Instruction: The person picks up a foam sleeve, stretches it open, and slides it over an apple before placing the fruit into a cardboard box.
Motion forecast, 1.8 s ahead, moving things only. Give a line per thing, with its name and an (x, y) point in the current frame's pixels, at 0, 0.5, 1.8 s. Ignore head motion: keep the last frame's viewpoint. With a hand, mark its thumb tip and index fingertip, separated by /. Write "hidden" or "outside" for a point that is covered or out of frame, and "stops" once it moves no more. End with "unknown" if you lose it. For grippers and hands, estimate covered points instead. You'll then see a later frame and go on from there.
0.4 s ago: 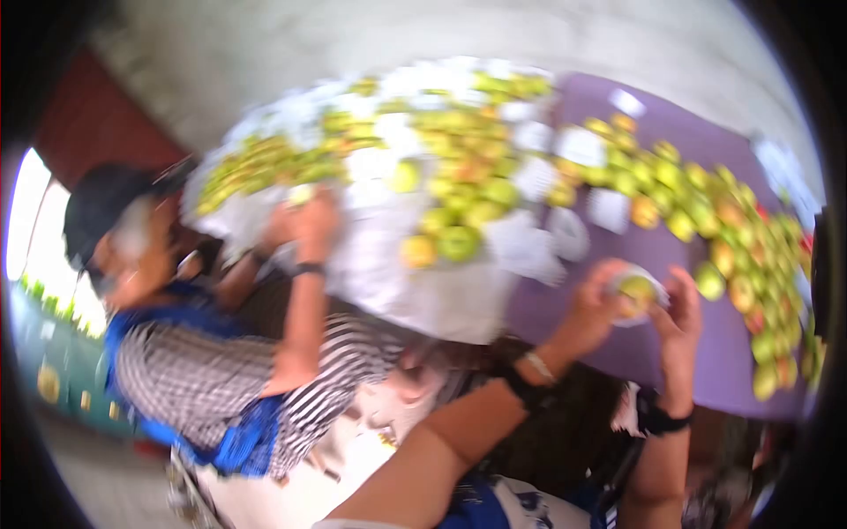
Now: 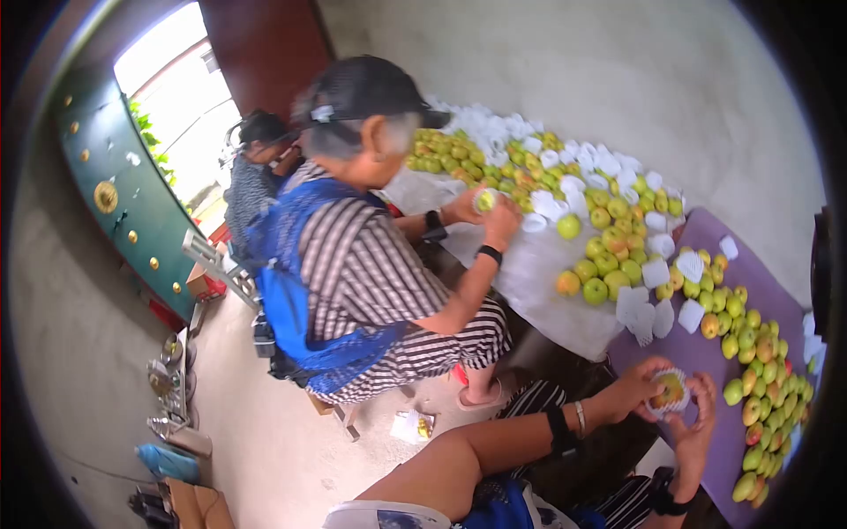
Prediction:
yellow-green apple: (667, 390) (611, 473) (607, 449)
white foam net sleeve: (667, 393) (607, 480) (617, 453)
left hand: (662, 388)/(672, 371) (605, 470)/(624, 452) (611, 434)/(624, 429)
right hand: (670, 422)/(689, 387) (595, 500)/(632, 459) (640, 465)/(643, 464)

